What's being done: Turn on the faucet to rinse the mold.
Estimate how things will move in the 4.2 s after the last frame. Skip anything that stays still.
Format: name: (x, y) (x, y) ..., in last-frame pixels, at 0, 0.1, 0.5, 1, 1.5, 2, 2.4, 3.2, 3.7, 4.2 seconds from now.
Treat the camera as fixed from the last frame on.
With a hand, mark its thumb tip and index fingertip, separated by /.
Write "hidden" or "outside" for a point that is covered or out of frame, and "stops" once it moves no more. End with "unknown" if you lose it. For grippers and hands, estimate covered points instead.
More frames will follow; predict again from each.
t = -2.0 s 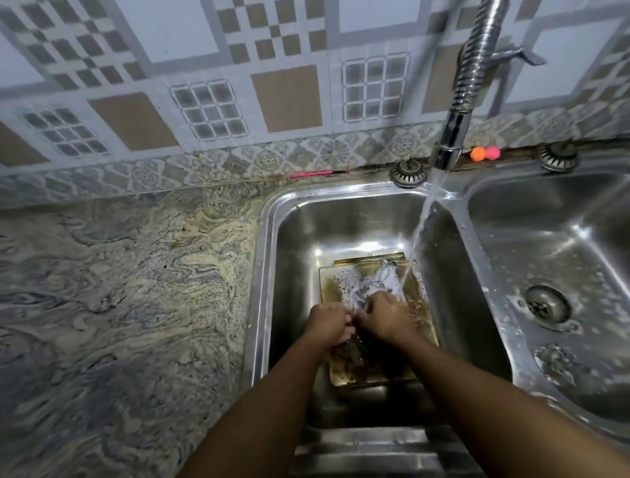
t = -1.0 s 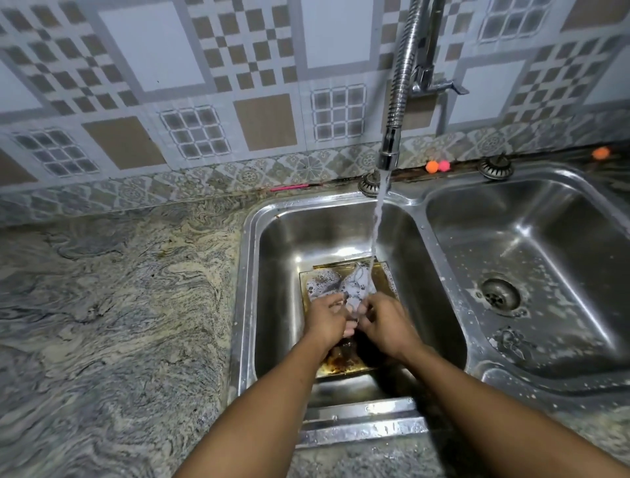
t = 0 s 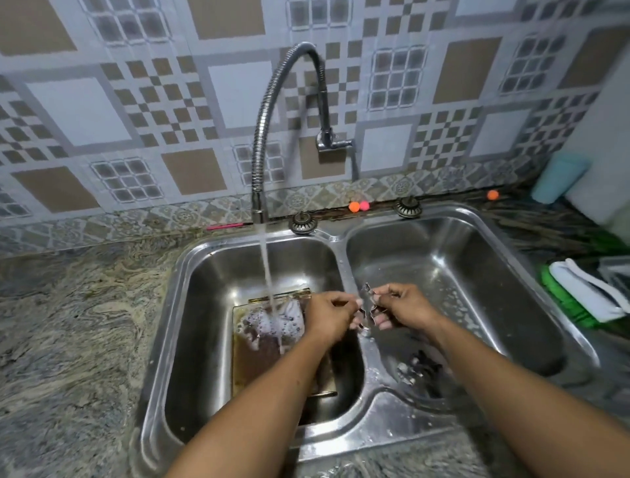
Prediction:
small metal cookie mold: (368, 306) (388, 308) (427, 356) (433, 364) hidden hidden hidden hidden hidden hidden
small metal cookie mold: hidden hidden hidden hidden hidden hidden hidden (282, 338) (267, 318) (290, 314)
left hand: (358, 305)/(359, 304) (377, 310)/(379, 310) (413, 347)/(410, 352) (382, 315)/(390, 318) (267, 340)/(278, 339) (266, 340)/(271, 340) (262, 343)/(269, 342) (279, 344)/(277, 336) (268, 337)/(269, 326) (277, 310)/(274, 303)
right hand: (377, 299)/(372, 300) (396, 301)/(394, 302) (436, 354)/(435, 353) (417, 324)/(422, 328) (282, 334)/(280, 325) (283, 322)/(285, 313) (286, 328)/(285, 332) (283, 337)/(288, 317) (265, 319)/(262, 314) (306, 307)/(303, 308)

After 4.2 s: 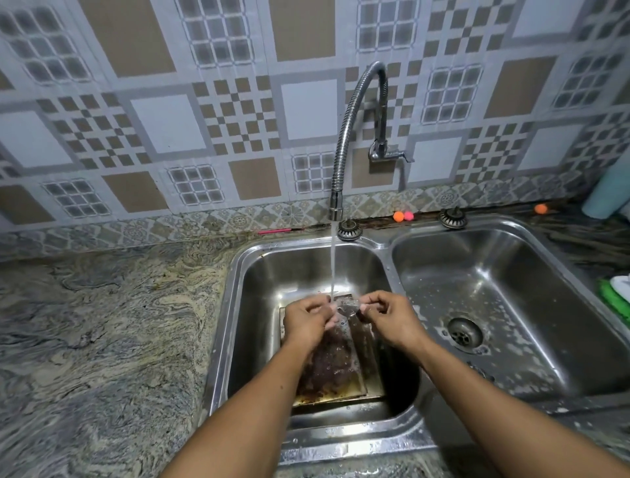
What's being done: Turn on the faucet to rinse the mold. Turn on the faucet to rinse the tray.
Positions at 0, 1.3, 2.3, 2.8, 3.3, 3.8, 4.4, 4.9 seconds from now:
small metal cookie mold: (348, 311) (490, 374) hidden hidden hidden hidden hidden hidden
stained golden baking tray: (323, 353) (323, 353) (314, 350) (332, 327) (318, 317) (307, 300) (341, 333) (324, 321)
left hand: (334, 308)/(330, 301) (449, 336)/(457, 340) (267, 360)/(276, 358) (287, 351)/(293, 340) (293, 327)/(292, 320) (312, 277)/(309, 287) (297, 307)/(295, 293) (295, 310)/(286, 300)
right hand: (362, 307)/(360, 307) (475, 344)/(483, 346) (354, 355)/(352, 361) (371, 324)/(374, 326) (352, 323)/(354, 319) (311, 316)/(316, 302) (371, 306)/(373, 297) (357, 321)/(361, 294)

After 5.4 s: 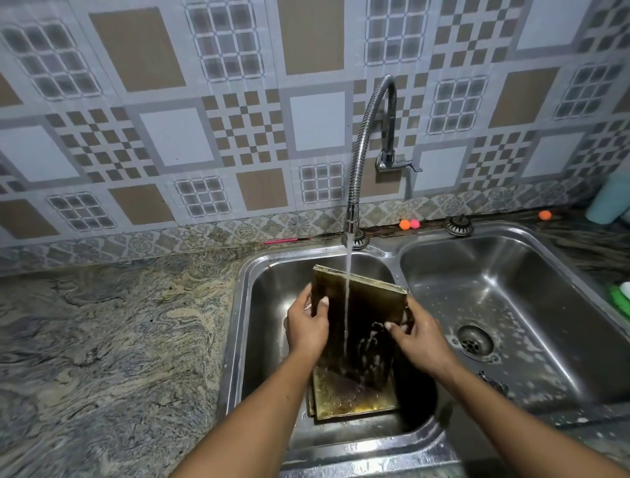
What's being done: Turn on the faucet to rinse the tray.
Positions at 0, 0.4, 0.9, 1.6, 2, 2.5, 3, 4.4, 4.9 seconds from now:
stained golden baking tray: (356, 325) (358, 332) (328, 323) (369, 284) (401, 262) (488, 269) (510, 311) (488, 325) (488, 325)
stained golden baking tray: (354, 389) (354, 389) (354, 389) (354, 389) (354, 389) (354, 389) (354, 389) (347, 359) (343, 359)
left hand: (326, 299)/(311, 285) (337, 302)/(329, 291) (323, 306)/(315, 295) (373, 292)/(372, 273) (364, 258)/(355, 249) (457, 295)/(446, 282) (481, 327)/(482, 316) (317, 372)/(315, 365) (301, 384)/(309, 377)
right hand: (387, 325)/(386, 301) (354, 306)/(355, 296) (318, 284)/(327, 281) (367, 256)/(366, 255) (432, 259)/(435, 244) (541, 277)/(538, 264) (538, 318)/(533, 304) (382, 363)/(380, 360) (385, 345)/(379, 356)

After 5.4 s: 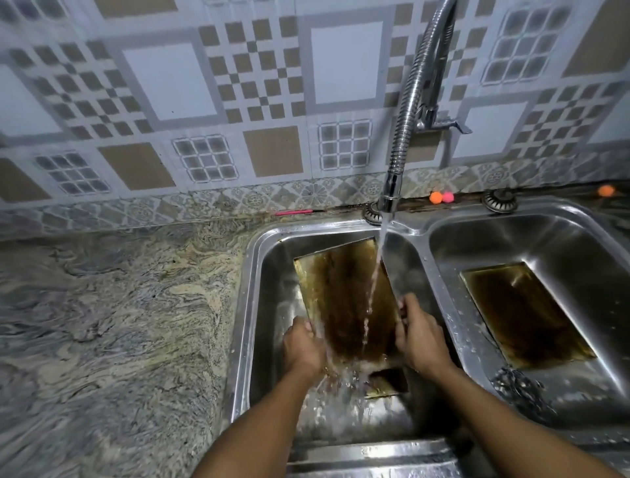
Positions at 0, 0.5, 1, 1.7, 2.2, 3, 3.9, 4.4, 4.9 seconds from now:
stained golden baking tray: (349, 304) (346, 288) (377, 292) (391, 334) (357, 328) (345, 291) (376, 325) (388, 318) (415, 276)
left hand: (312, 344)/(314, 334) (353, 250)/(350, 267) (360, 300)/(364, 296) (355, 301)/(357, 306) (320, 292)/(319, 299) (332, 275)/(338, 288) (331, 295)/(332, 277) (343, 296)/(344, 277) (362, 271)/(361, 262)
right hand: (399, 323)/(396, 310) (401, 317)/(387, 288) (384, 346)/(388, 324) (406, 321)/(430, 311) (387, 319)/(399, 311) (367, 309)/(350, 303) (365, 278)/(361, 284) (434, 297)/(434, 288) (474, 257)/(472, 256)

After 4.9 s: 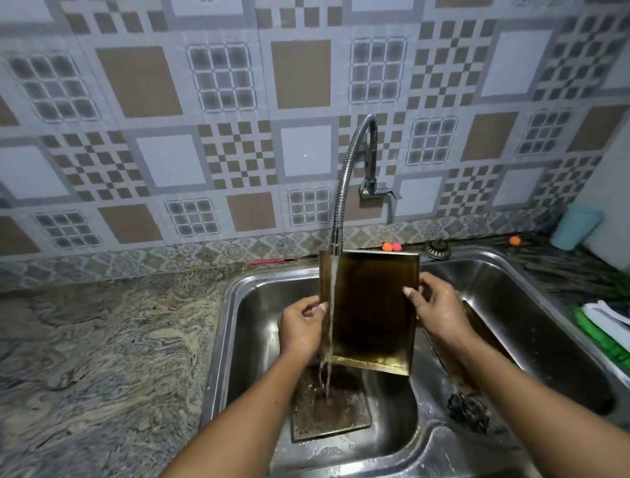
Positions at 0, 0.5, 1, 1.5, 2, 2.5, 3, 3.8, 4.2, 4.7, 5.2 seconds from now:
stained golden baking tray: (368, 310) (426, 267) (474, 338) (478, 351) stops
stained golden baking tray: (329, 396) (329, 396) (329, 396) (329, 396) (329, 396) (320, 331) (305, 323) (309, 297) (271, 302) (288, 338) (319, 371)
left hand: (323, 306)/(323, 299) (388, 295)/(391, 298) (455, 359)/(465, 353) (436, 332)/(443, 327) (325, 370)/(323, 368) (290, 387)/(293, 379) (282, 390)/(286, 360) (305, 348)/(299, 332) (289, 299)/(304, 315) (295, 316)/(288, 318) (300, 359)/(304, 356)
right hand: (406, 290)/(404, 289) (479, 263)/(481, 249) (523, 343)/(509, 323) (484, 321)/(476, 314) (352, 371)/(345, 366) (358, 369)/(354, 374) (352, 363)/(345, 364) (356, 353)/(346, 332) (324, 360)/(317, 344) (326, 337)/(326, 324) (352, 363)/(354, 363)

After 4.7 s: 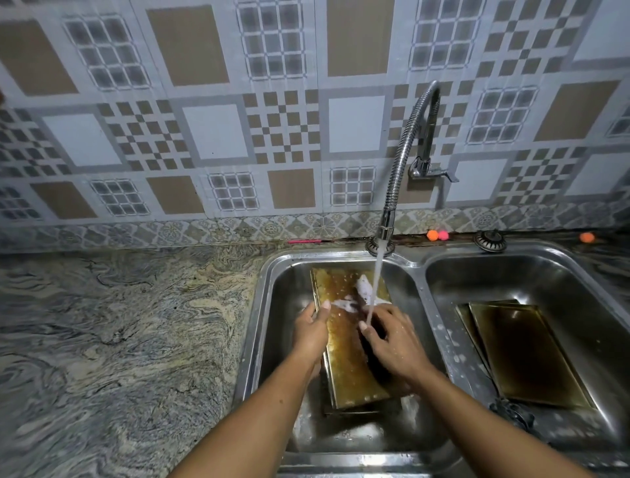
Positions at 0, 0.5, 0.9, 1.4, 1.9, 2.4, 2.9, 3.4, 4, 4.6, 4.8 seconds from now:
stained golden baking tray: (356, 336) (375, 375) (376, 361) (377, 330) (413, 312) (451, 283) (528, 301) (488, 313) (350, 334) (326, 338) (358, 344)
left hand: (332, 299)/(324, 301) (333, 342)/(338, 340) (340, 340)/(338, 326) (347, 309)/(323, 292) (399, 254)/(400, 278) (439, 237)/(441, 258) (485, 250)/(500, 263) (444, 287)/(429, 285) (306, 310)/(292, 307) (285, 305)/(278, 303) (310, 311)/(318, 314)
right hand: (364, 325)/(363, 310) (388, 354)/(389, 353) (393, 335)/(397, 318) (405, 308)/(402, 295) (396, 304)/(401, 287) (468, 277)/(477, 262) (558, 301)/(548, 289) (533, 305)/(524, 301) (381, 323)/(369, 327) (368, 336)/(358, 337) (398, 337)/(390, 339)

